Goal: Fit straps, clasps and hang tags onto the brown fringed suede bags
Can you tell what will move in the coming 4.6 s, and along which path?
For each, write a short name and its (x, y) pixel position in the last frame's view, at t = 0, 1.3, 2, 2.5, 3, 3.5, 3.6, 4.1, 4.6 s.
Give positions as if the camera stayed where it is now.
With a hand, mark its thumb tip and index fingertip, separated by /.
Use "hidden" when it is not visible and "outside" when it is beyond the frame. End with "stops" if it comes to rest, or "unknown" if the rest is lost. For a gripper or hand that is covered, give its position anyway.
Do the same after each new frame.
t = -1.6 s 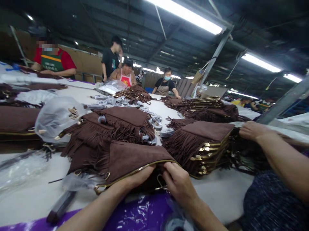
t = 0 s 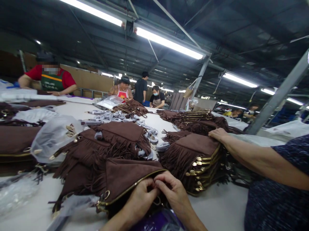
brown fringed suede bag: (128, 182) (131, 183) (132, 183) (138, 183) (136, 184) (136, 190) (136, 188) (137, 193) (137, 192)
plastic-wrapped wrist strap: (71, 208) (71, 208) (71, 208) (71, 208) (71, 208) (77, 212) (78, 214) (86, 211) (68, 210)
left hand: (162, 188)/(158, 193) (157, 192)/(156, 196) (158, 188)/(162, 189) (138, 205)/(159, 193) (125, 187)/(131, 191) (92, 206)/(98, 208) outside/(88, 225) (77, 225)/(85, 220) outside/(68, 205)
right hand: (156, 181)/(154, 184) (162, 188)/(159, 194) (169, 210)/(161, 196) unknown

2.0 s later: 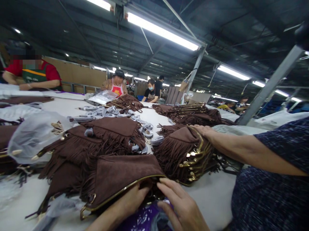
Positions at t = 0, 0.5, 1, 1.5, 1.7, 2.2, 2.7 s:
brown fringed suede bag: (125, 178) (130, 178) (129, 178) (129, 185) (129, 183) (129, 189) (129, 188)
plastic-wrapped wrist strap: (57, 210) (57, 210) (57, 210) (66, 212) (69, 213) (77, 209) (56, 211)
left hand: (151, 182)/(155, 182) (130, 200)/(151, 186) (116, 183)/(123, 187) (78, 206)/(86, 207) outside/(77, 224) (63, 226)/(72, 220) outside/(51, 207)

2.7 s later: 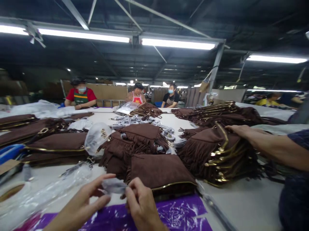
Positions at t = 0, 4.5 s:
brown fringed suede bag: (160, 175) (149, 186)
left hand: (110, 195)/(114, 179) (181, 159)/(180, 168)
right hand: (126, 191)/(125, 200) (197, 202)/(179, 167)

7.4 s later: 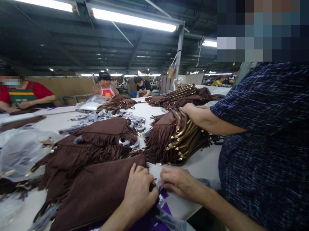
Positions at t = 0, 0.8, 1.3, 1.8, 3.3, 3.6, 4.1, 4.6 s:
brown cardboard hang tag: hidden hidden hidden hidden (163, 172) (163, 176) (167, 183) (167, 187)
left hand: (154, 187)/(154, 191) (154, 194)/(152, 189) (155, 195)/(153, 190) (154, 196)/(152, 188) (151, 181)/(152, 188) (148, 172)/(150, 178) (141, 161)/(142, 167) (141, 165)/(144, 167)
right hand: (164, 185)/(164, 189) (162, 182)/(161, 188) (158, 184)/(155, 188) (157, 184)/(155, 191) (158, 188)/(157, 191) (164, 194)/(152, 178) (155, 168)/(150, 171) (149, 174)/(149, 180)

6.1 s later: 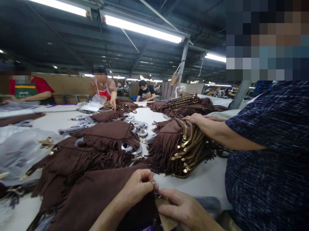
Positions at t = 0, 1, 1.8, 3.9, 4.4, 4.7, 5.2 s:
brown fringed suede bag: (101, 199) (93, 195) (93, 195) hidden hidden hidden hidden
brown fringed suede bag: hidden hidden (107, 142) (114, 144) (115, 144) (129, 147) (116, 185)
brown cardboard hang tag: (166, 214) (155, 187) (150, 181) hidden hidden hidden hidden
left hand: (153, 188)/(154, 188) (151, 176)/(156, 179) (143, 175)/(144, 168) (99, 133)/(97, 132) (103, 139)/(104, 134) (97, 135)/(110, 136) (131, 224)/(130, 213)
right hand: (170, 215)/(157, 217) (153, 172)/(155, 177) (161, 177)/(161, 185) unknown

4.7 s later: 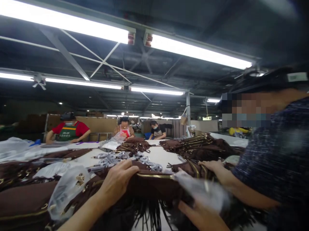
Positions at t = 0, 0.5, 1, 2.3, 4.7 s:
brown fringed suede bag: (151, 186) (139, 229) outside outside outside
left hand: (131, 172)/(138, 174) outside outside outside outside
right hand: (178, 195)/(176, 173) outside outside outside (78, 226)/(79, 226)

